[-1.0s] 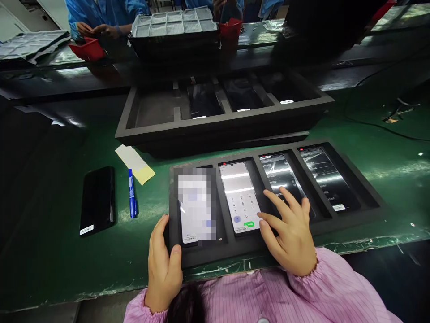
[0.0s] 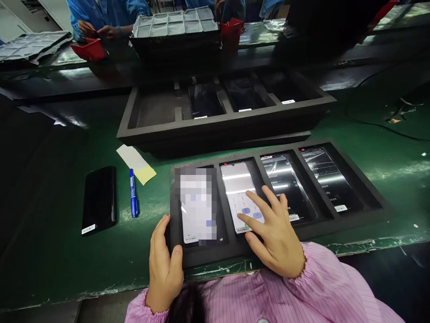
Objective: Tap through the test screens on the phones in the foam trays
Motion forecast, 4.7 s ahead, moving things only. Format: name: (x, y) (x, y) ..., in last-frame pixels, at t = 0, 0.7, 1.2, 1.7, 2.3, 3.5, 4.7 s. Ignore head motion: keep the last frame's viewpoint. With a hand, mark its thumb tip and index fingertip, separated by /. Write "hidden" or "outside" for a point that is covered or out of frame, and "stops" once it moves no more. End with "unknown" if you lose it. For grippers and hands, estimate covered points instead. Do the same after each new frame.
left hand: (173, 243)/(166, 218) (174, 243)/(166, 218) (184, 254)/(166, 221) (184, 258)/(166, 226) (181, 246)/(168, 221) (179, 248)/(169, 221) (192, 253)/(183, 224)
right hand: (250, 229)/(240, 219) (265, 224)/(255, 220) (247, 242)/(235, 229) (237, 243)/(227, 228) (259, 227)/(260, 228) (250, 204)/(248, 201) (230, 243)/(222, 242)

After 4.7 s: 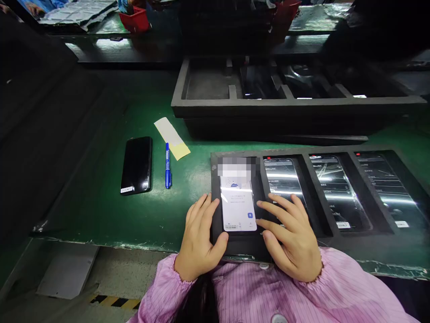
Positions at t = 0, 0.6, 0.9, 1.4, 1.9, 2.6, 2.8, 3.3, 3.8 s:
right hand: (267, 230)/(256, 228) (295, 188)/(282, 177) (254, 236)/(239, 219) (252, 229)/(245, 225) (256, 223)/(244, 218) (260, 224)/(251, 227) (242, 236)/(231, 223) (239, 235)/(227, 222) (319, 215)/(310, 211)

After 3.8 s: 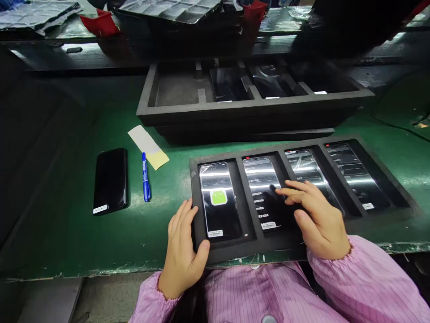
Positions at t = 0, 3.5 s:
left hand: (203, 237)/(197, 209) (201, 199)/(201, 184)

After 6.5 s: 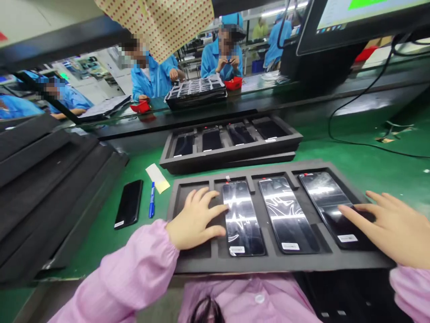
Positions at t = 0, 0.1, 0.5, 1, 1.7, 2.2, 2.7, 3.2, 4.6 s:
left hand: (228, 236)/(228, 211) (240, 229)/(243, 207) (253, 223)/(253, 202) (251, 222)/(253, 200) (236, 201)/(242, 188) (248, 211)/(251, 202) (248, 214)/(253, 201) (216, 216)/(227, 210) (249, 210)/(254, 208)

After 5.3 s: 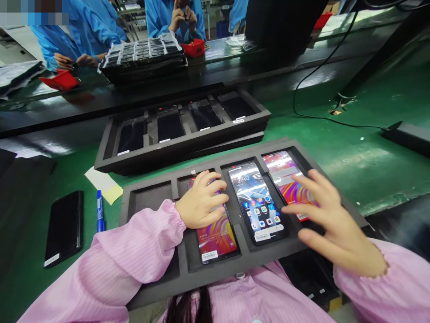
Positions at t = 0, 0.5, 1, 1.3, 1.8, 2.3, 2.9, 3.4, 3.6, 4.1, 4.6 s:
left hand: (222, 208)/(226, 203) (214, 208)/(227, 202) (190, 204)/(202, 193) (187, 224)/(199, 209) (191, 260)/(210, 250) (195, 261)/(207, 257) (188, 250)/(201, 248) (211, 256)/(224, 241) (209, 247)/(220, 235) (198, 245)/(209, 226) (197, 268)/(208, 252)
right hand: (292, 226)/(282, 209) (319, 226)/(299, 221) (335, 231)/(297, 193) (292, 279)/(279, 250) (277, 269)/(278, 258) (324, 238)/(326, 237) (351, 232)/(346, 238) (337, 229)/(306, 216) (344, 232)/(313, 222) (335, 233)/(304, 221) (335, 231)/(307, 221)

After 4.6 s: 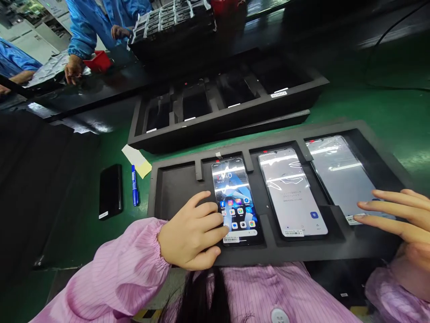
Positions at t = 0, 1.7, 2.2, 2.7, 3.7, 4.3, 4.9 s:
left hand: (218, 248)/(228, 234) (239, 240)/(256, 227) (224, 230)/(243, 224) (222, 228)/(242, 223) (220, 229)/(240, 225) (220, 229)/(239, 224) (216, 224)/(237, 222)
right hand: (412, 246)/(358, 224) outside/(384, 220) (307, 249)/(286, 221) (315, 244)/(292, 222) (340, 225)/(314, 221) (322, 236)/(296, 223) (393, 226)/(351, 208)

